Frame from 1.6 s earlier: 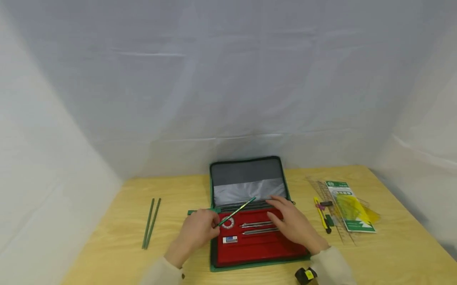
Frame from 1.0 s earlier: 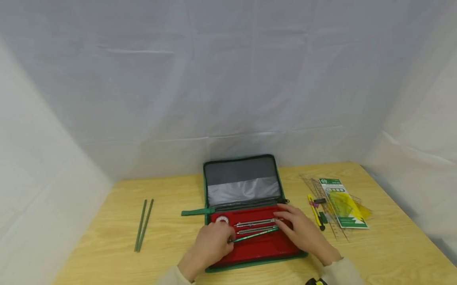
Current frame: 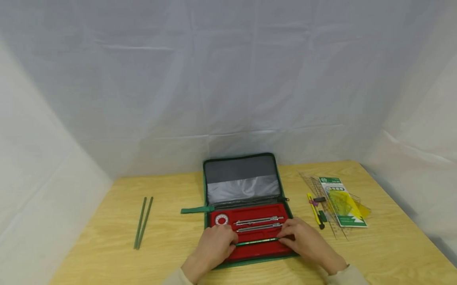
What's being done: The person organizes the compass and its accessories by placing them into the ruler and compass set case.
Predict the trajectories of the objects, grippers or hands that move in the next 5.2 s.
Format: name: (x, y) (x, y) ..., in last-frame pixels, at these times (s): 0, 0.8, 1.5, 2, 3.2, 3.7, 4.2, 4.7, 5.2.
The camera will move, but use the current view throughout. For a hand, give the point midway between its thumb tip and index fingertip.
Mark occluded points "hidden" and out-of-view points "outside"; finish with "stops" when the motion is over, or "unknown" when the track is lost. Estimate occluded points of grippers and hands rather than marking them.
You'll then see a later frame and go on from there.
green pencil: (253, 242) (251, 242) (252, 238) (251, 240) (235, 244) stops
green pencil: (145, 223) (145, 223) (145, 223) (145, 223) (145, 223) (145, 223) (143, 212) (144, 219) (151, 217)
green pencil: (140, 223) (140, 223) (140, 223) (140, 223) (140, 223) (140, 223) (140, 223) (141, 217) (150, 216)
left hand: (230, 244) (219, 245) (216, 240) (216, 239) (186, 216) (162, 218) (145, 220) (141, 230) (143, 232)
right hand: (270, 237) (274, 237) (272, 238) (272, 237) (245, 215) (227, 214) (213, 220) (209, 221) (211, 224)

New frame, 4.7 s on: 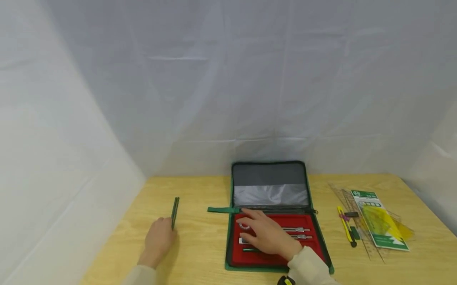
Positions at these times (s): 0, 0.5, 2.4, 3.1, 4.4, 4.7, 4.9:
green pencil: (174, 218) (181, 216) (247, 214) (274, 234) (278, 254) (275, 250) (275, 250)
left hand: (169, 227) (170, 229) (224, 223) (246, 235) (247, 249) unknown
right hand: (232, 225) (235, 228) (269, 213) (283, 228) (292, 252) stops

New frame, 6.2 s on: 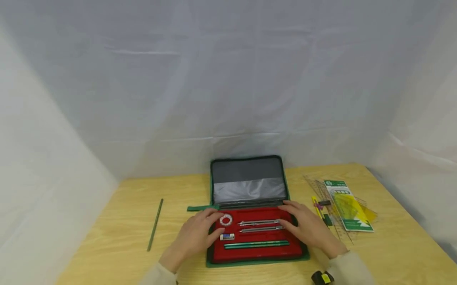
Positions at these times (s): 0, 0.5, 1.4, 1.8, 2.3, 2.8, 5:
green pencil: (156, 225) (156, 225) (155, 223) (156, 223) (155, 224) (157, 226) (260, 244)
left hand: (218, 219) (191, 215) (148, 228) (148, 233) stops
right hand: (270, 212) (251, 212) (222, 218) (213, 221) (215, 224) (222, 222) (271, 243)

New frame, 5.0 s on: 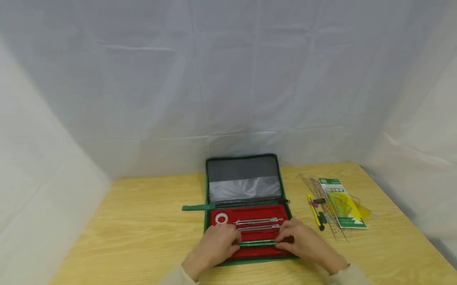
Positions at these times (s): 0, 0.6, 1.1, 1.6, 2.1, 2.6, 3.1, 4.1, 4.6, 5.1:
right hand: (267, 241) (268, 243) (269, 243) (269, 241) (269, 241) (269, 234) (285, 218) (313, 212) (312, 219) unknown

